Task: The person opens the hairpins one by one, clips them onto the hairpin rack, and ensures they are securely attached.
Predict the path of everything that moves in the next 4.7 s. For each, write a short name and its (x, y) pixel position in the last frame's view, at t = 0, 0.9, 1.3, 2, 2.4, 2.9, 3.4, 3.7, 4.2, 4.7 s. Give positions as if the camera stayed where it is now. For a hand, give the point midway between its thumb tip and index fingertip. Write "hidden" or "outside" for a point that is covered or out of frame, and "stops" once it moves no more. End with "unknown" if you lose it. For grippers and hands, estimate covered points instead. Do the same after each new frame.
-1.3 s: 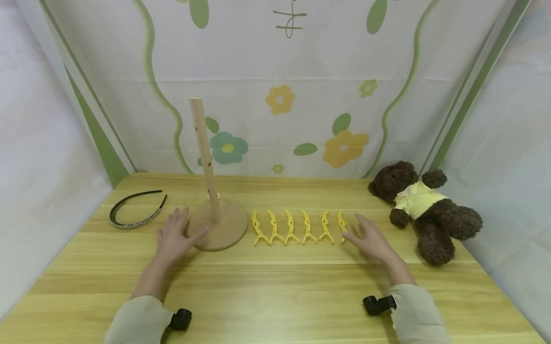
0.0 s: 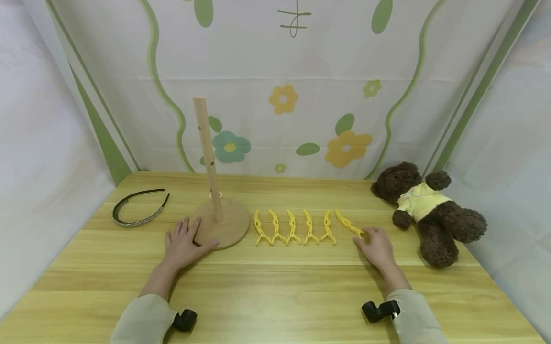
yellow hair clip: (349, 225) (343, 204) (320, 197) (254, 205) (229, 208) (222, 209) stops
right hand: (361, 235) (360, 210) (336, 203) (270, 207) (245, 210) (236, 210) (233, 211) (233, 208) (262, 204) (313, 207)

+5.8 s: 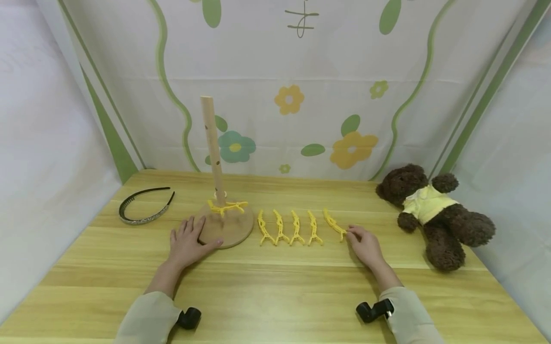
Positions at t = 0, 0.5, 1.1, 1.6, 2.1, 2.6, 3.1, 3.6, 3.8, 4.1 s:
yellow hair clip: (334, 225) (337, 225) (344, 216) (322, 207) (288, 196) (245, 195) (226, 194) stops
right hand: (346, 234) (348, 234) (357, 224) (337, 209) (302, 199) (261, 197) (241, 195) (235, 195) stops

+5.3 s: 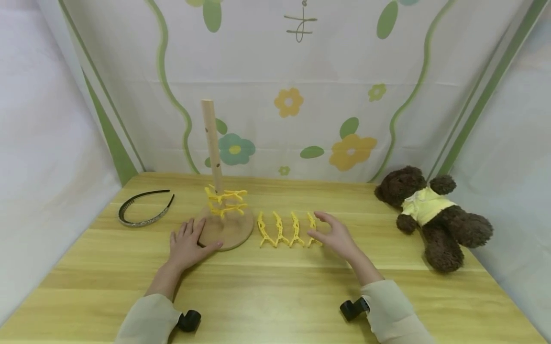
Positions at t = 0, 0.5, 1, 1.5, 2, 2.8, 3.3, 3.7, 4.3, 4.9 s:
yellow hair clip: (313, 226) (313, 226) (320, 226) (323, 225) (324, 221) (309, 198) (280, 181) (247, 177) (221, 178) (219, 180)
right hand: (312, 223) (319, 238) (328, 235) (327, 237) (333, 231) (324, 203) (295, 188) (262, 183) (237, 181) (233, 181)

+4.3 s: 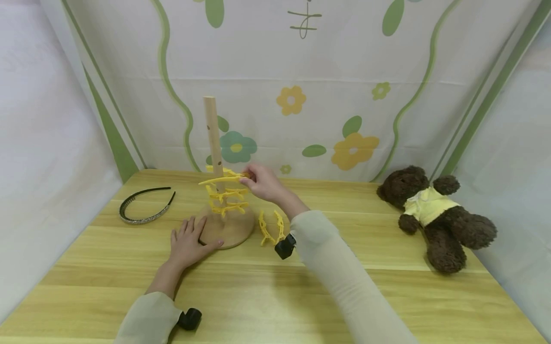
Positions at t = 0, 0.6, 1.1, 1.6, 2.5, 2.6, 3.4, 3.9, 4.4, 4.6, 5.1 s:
yellow hair clip: (298, 228) (298, 228) (298, 228) (298, 228) (298, 228) (298, 228) (299, 226) (301, 226) (310, 219) (316, 212) (317, 187)
right hand: (239, 179) (234, 180) (240, 173) (278, 183) (305, 228) (304, 232) (312, 234) (309, 239) (321, 228) (329, 220) (332, 192)

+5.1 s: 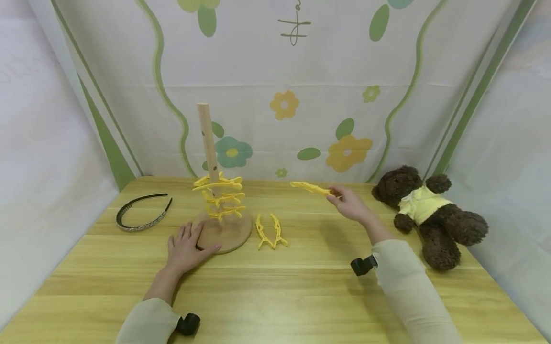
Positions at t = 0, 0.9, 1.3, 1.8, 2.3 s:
yellow hair clip: (312, 188) (253, 159) (224, 163) (212, 164) (213, 165)
right hand: (327, 193) (270, 165) (239, 165) (227, 166) (228, 166)

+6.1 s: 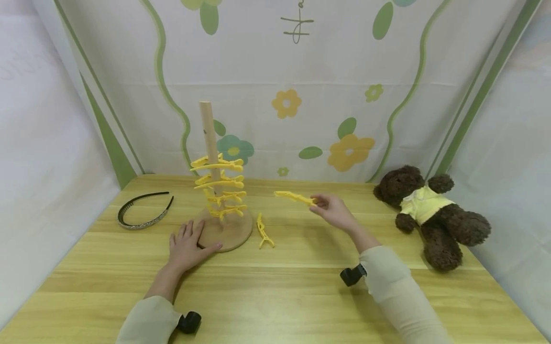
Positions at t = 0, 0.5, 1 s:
yellow hair clip: (294, 197) (295, 163) (270, 144)
right hand: (310, 204) (310, 171) (290, 150)

